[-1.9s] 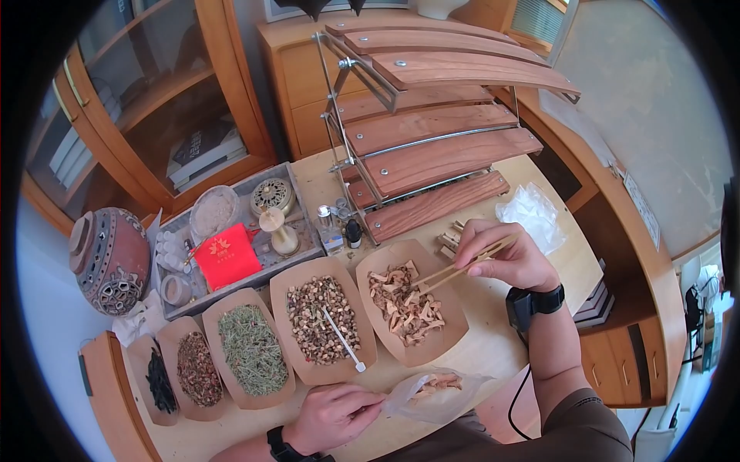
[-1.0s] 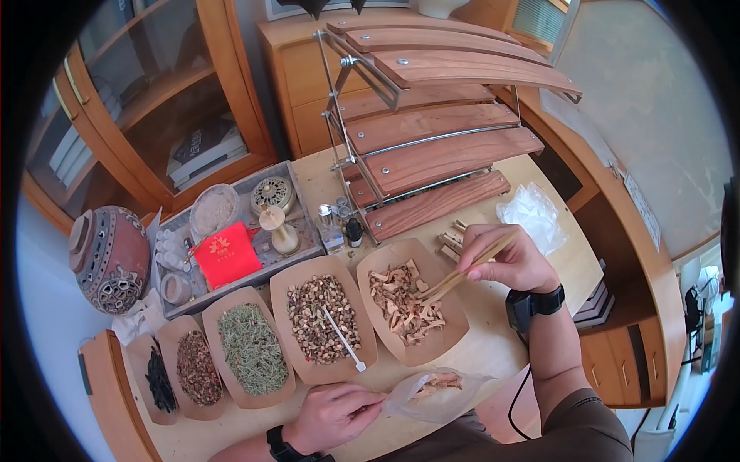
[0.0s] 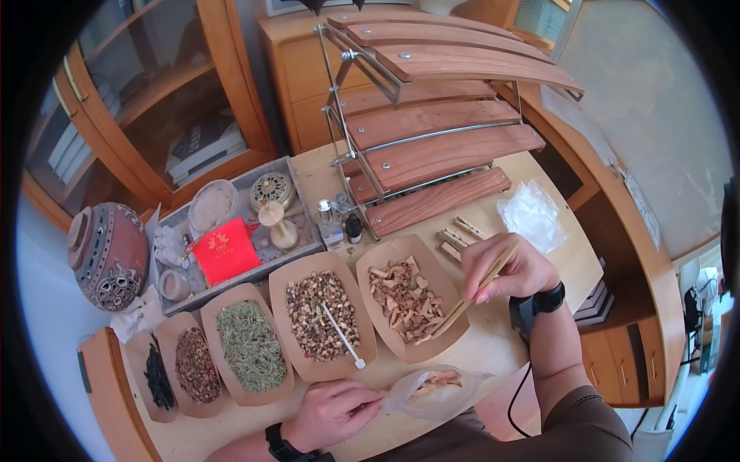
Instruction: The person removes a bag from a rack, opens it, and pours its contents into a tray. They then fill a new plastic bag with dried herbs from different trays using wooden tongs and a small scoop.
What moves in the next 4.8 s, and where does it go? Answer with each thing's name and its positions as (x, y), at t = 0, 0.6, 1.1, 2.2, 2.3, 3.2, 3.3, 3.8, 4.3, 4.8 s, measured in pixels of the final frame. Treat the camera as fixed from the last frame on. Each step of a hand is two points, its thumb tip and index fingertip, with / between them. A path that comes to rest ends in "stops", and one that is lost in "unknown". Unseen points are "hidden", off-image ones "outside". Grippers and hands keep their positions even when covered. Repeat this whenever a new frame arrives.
wooden tongs: (475, 291) (458, 243) (480, 257) (450, 290) (450, 281) (439, 274) (439, 272) (446, 279) stops
right hand: (476, 301)/(470, 293) (457, 250)/(453, 242) (491, 256)/(487, 250) (452, 310)/(444, 301) (452, 296)/(443, 285) (440, 288)/(432, 276) (440, 286)/(431, 274) (450, 292)/(442, 280) (443, 297)/(437, 284) (452, 296)/(443, 282)

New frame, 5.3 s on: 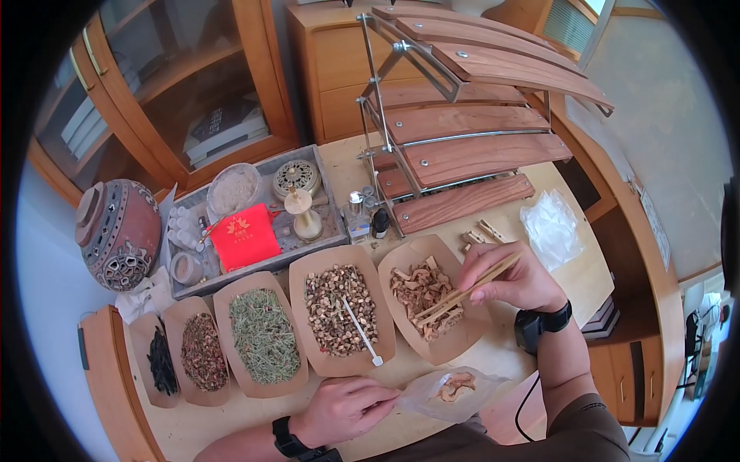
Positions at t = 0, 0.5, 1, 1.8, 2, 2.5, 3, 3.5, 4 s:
wooden tongs: (468, 289) (470, 290) (471, 295) (469, 304) (468, 306) (476, 300) (492, 315) (482, 289) (481, 309)
right hand: (471, 302)/(464, 288) (473, 304)/(465, 290) (474, 308)/(467, 294) (475, 320)/(466, 306) (471, 324)/(465, 310) (479, 314)/(473, 301) (501, 329)/(493, 327) (487, 305)/(482, 296) (487, 322)/(480, 316)

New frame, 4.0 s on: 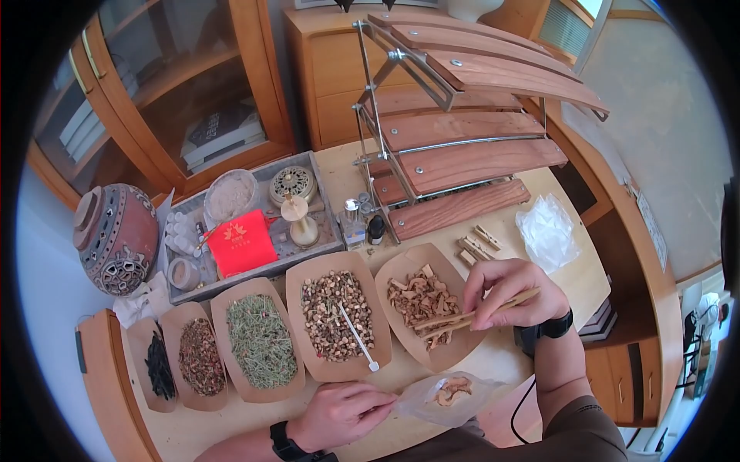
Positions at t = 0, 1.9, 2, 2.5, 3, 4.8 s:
wooden tongs: (476, 314) (473, 279) (473, 277) (472, 275) (471, 275) (473, 283)
right hand: (482, 328)/(475, 322) (473, 293)/(470, 281) (472, 293)/(468, 280) (470, 287)/(468, 275) (474, 282)/(474, 271) (471, 293)/(466, 285)

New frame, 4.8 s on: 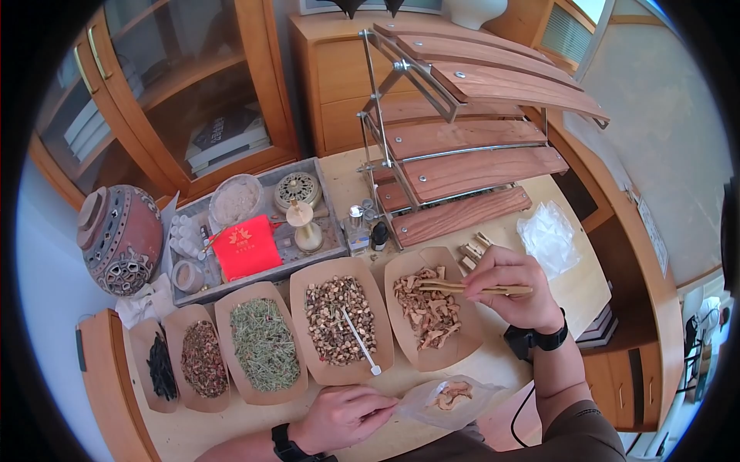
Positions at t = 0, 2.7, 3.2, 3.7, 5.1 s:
wooden tongs: (474, 289) (475, 280) (476, 269) (479, 267) (487, 255)
right hand: (473, 299)/(467, 290) (477, 288)/(478, 275) (478, 274)/(478, 265) (483, 265)/(481, 259) (489, 263)/(488, 248)

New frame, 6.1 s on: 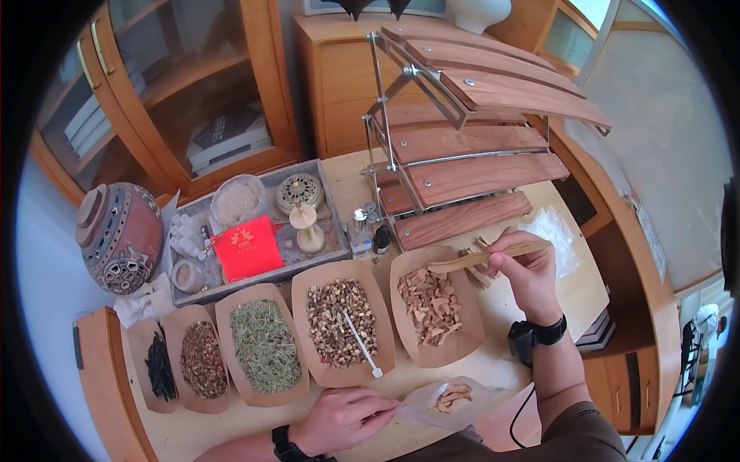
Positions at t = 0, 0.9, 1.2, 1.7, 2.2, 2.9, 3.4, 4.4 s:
wooden tongs: (486, 256) (491, 276) (492, 253) (490, 272) (491, 275) (490, 276) (483, 278) (481, 278)
right hand: (488, 260)/(487, 250) (489, 278)/(487, 269) (494, 256)/(493, 247) (488, 274)/(489, 266) (486, 284)/(486, 274) (487, 285)/(485, 276) (480, 283)/(481, 274) (478, 287)/(479, 276)

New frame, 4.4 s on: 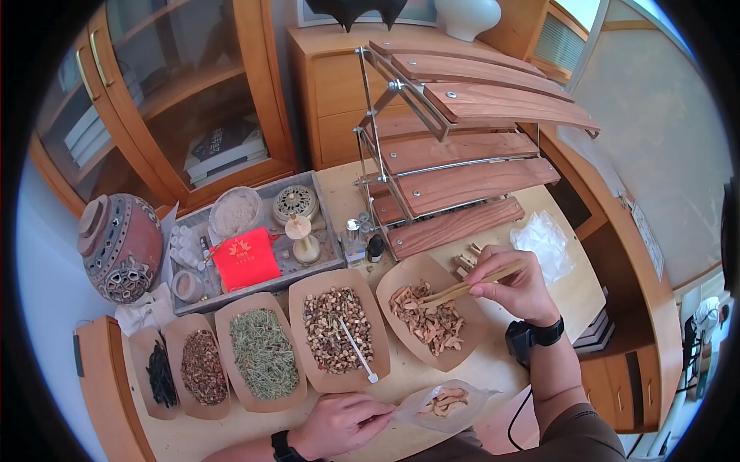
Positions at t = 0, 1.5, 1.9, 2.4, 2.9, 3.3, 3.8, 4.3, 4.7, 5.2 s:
wooden tongs: (473, 284) (480, 273) (499, 283) (512, 339) (470, 303) (470, 292) (474, 275) (469, 304) (469, 307) (467, 313)
right hand: (470, 292)/(471, 282) (481, 274)/(481, 267) (510, 278)/(510, 271) (533, 339)/(525, 323) (475, 311)/(475, 298) (474, 306)/(473, 296) (475, 282)/(477, 272) (470, 317)/(466, 306) (470, 320)/(467, 309) (473, 325)/(469, 315)

